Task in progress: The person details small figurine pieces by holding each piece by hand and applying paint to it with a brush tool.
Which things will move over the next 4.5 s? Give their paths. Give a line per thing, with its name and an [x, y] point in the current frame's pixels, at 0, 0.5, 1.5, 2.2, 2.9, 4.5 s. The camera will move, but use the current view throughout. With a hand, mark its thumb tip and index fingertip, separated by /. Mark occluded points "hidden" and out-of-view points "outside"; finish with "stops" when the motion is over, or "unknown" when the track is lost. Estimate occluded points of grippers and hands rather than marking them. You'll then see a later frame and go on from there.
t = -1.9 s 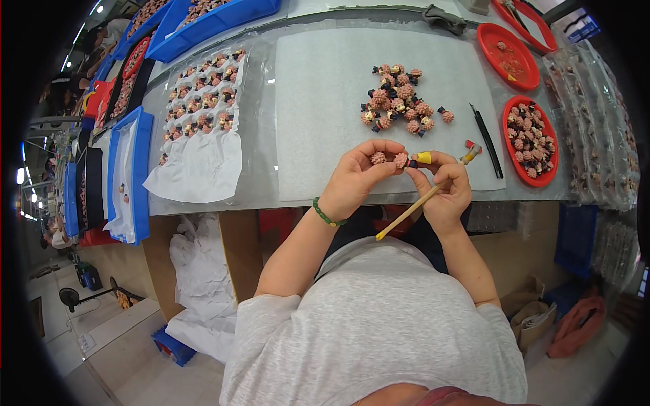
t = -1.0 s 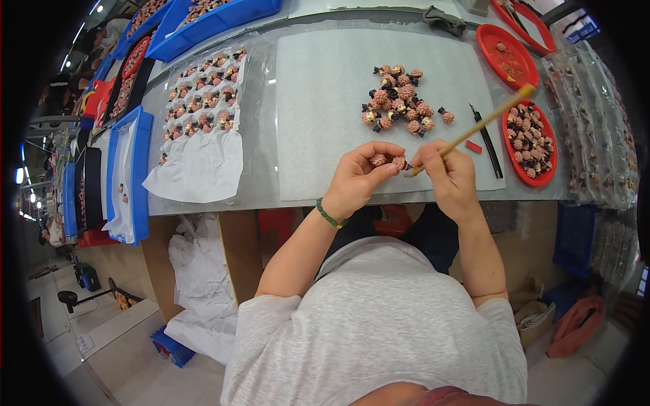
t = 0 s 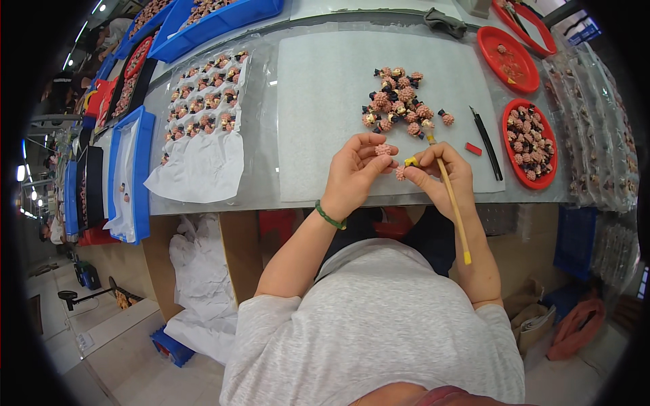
wooden brush with yellow end: [450, 195] [445, 194] [451, 191] [462, 173] [434, 200] [446, 196]
small pink-haired figurine: [402, 173] [370, 171] hidden [174, 158] stops
small pink-haired figurine: [383, 150] [374, 171] hidden hidden hidden hidden
small pink-haired figurine: [447, 119] [447, 119] [447, 119] [437, 132] [397, 159] hidden
small pink-haired figurine: [427, 126] [427, 126] [427, 126] [427, 126] [427, 126] [413, 154]
left hand: [387, 156]/[388, 137] [385, 174]/[383, 141] [185, 147]/[166, 144] [403, 164]/[411, 142] [392, 160]/[397, 147] [404, 152]/[413, 143]
right hand: [408, 171]/[423, 164] [408, 164]/[412, 163] [427, 157]/[432, 159] [437, 136]/[448, 132] [404, 172]/[425, 167] [419, 168]/[441, 163]

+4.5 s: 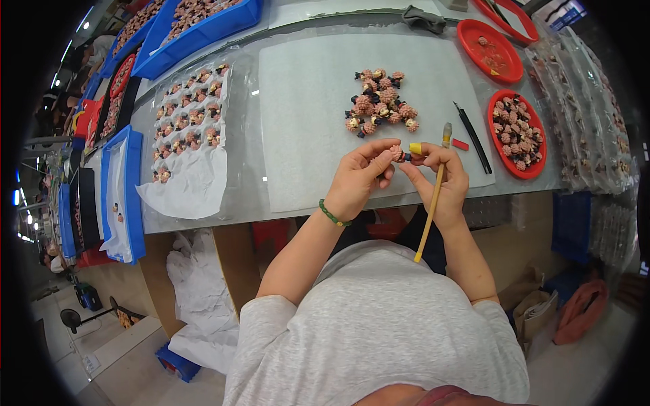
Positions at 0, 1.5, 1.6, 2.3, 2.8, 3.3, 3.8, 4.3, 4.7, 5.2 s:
wooden brush with yellow end: [436, 193] [471, 143] [451, 127] [504, 142] [424, 145] [431, 194] [431, 199] [454, 194] [447, 120] [466, 184]
small pink-haired figurine: [399, 154] [449, 97] hidden hidden hidden hidden hidden hidden hidden hidden
small pink-haired figurine: [411, 125] [411, 125] [411, 125] [411, 125] [398, 116] [390, 156] [391, 161] stops
left hand: [390, 153]/[399, 143] [406, 162]/[410, 157] [405, 163]/[409, 157] [406, 165]/[410, 160] [376, 158]/[386, 157] [379, 152]/[391, 144] [389, 166]/[392, 144] [385, 167]/[387, 148] stops
right hand: [406, 168]/[428, 161] [462, 116]/[475, 110] [445, 108]/[456, 100] [492, 108]/[504, 113] [404, 121]/[420, 117] [399, 165]/[423, 165] [401, 171]/[424, 172] [443, 154]/[439, 139] [415, 135]/[405, 153] [425, 143]/[423, 144]

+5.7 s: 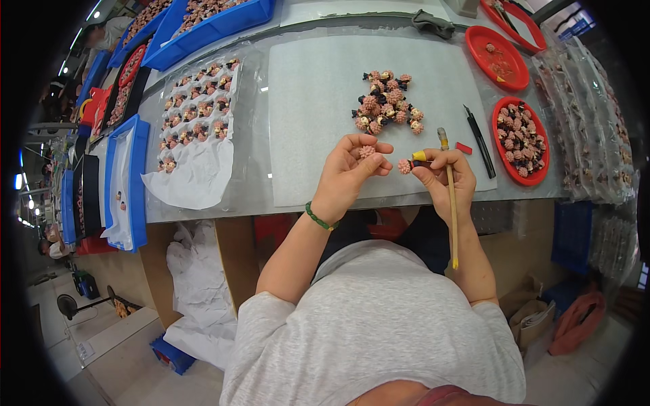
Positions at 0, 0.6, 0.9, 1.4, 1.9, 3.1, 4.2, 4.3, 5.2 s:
wooden brush with yellow end: [452, 198] [442, 198] [445, 188] [439, 191] [438, 174] [425, 201] [437, 148] [441, 153] [430, 200]
small pink-haired figurine: [367, 153] [390, 168] [283, 151] hidden hidden hidden hidden hidden hidden
small pink-haired figurine: [407, 165] [398, 164] [289, 143] hidden hidden [181, 161] stops
small pink-haired figurine: [416, 127] [416, 127] [416, 127] [416, 127] [415, 125] [389, 159] [368, 174] [368, 175] [370, 168]
small pink-haired figurine: [415, 115] [415, 115] [415, 115] [415, 115] [415, 115] [415, 115] [422, 113] [422, 116] [387, 159]
left hand: [378, 155]/[381, 139] [398, 174]/[395, 143] [291, 152]/[275, 128] [192, 155]/[177, 150] [184, 150]/[166, 140] [377, 159]/[384, 146] [368, 157]/[376, 151] [372, 159]/[378, 152] [380, 154]/[393, 150]
right hand: [416, 172]/[432, 165] [404, 164]/[421, 159] [418, 149]/[418, 150] [415, 153]/[417, 155] [414, 139]/[429, 134] [397, 172]/[416, 170] [420, 120]/[430, 118] [421, 123]/[430, 122] [401, 169]/[420, 167]

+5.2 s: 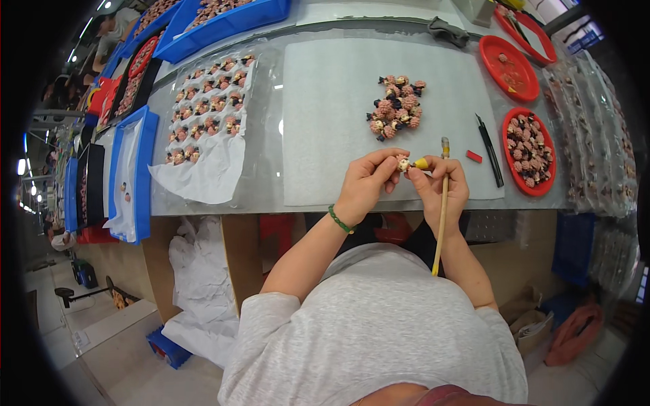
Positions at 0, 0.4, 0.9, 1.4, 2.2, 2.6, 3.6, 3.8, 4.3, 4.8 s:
wooden brush with yellow end: [443, 207] [442, 207] [442, 211] [527, 178] [437, 136] [454, 186] [443, 208] [442, 208] [498, 184] [474, 143]
small pink-haired figurine: hidden hidden hidden hidden [416, 105] [407, 159] [405, 165] [406, 166] stops
left hand: [396, 159]/[409, 156] [405, 173]/[407, 153] [406, 177]/[408, 154] [395, 171]/[397, 158] [391, 163]/[395, 157] [397, 149]/[411, 142] [402, 171]/[401, 154] [402, 170]/[404, 155] [399, 168]/[406, 155] [402, 172]/[409, 159]
right hand: [416, 175]/[435, 174] [415, 180]/[438, 180] [416, 180]/[437, 179] [531, 145]/[539, 153] [417, 106]/[429, 107] [421, 154]/[433, 155] [418, 178]/[436, 178] [418, 178]/[435, 179] [471, 158]/[454, 146] [434, 154]/[423, 173]

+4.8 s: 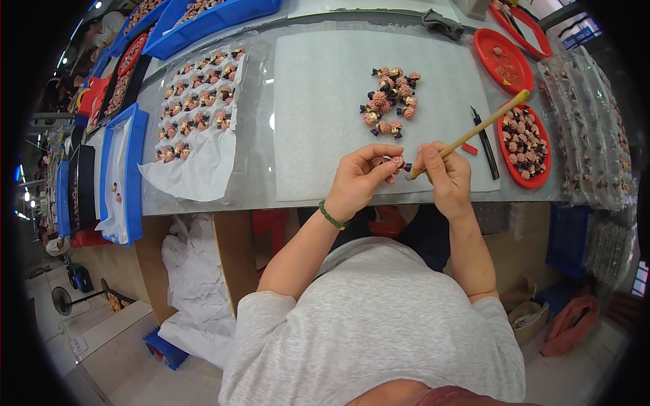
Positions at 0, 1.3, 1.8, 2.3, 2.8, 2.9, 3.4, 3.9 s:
wooden brush with yellow end: [469, 134] [449, 199] [446, 195] [435, 192] [446, 185] [452, 187] [475, 187] [448, 188]
small pink-haired figurine: [378, 162] [379, 163] [379, 157] [373, 178] hidden hidden hidden [194, 147]
small pink-haired figurine: [399, 163] [404, 164] [392, 173] [386, 169] hidden hidden hidden [206, 147]
left hand: [395, 164]/[402, 151] [396, 171]/[403, 156] [382, 161]/[386, 140] [386, 184]/[380, 140] [204, 140]/[188, 128] [208, 143]/[194, 130] [212, 145]/[196, 124] [189, 157]/[176, 145]
right hand: [428, 146]/[417, 165] [419, 171]/[430, 162] [404, 172]/[414, 161] [390, 167]/[400, 155] [413, 151]/[415, 149] [422, 150]/[423, 149] [454, 149]/[461, 144] [430, 159]/[441, 150]

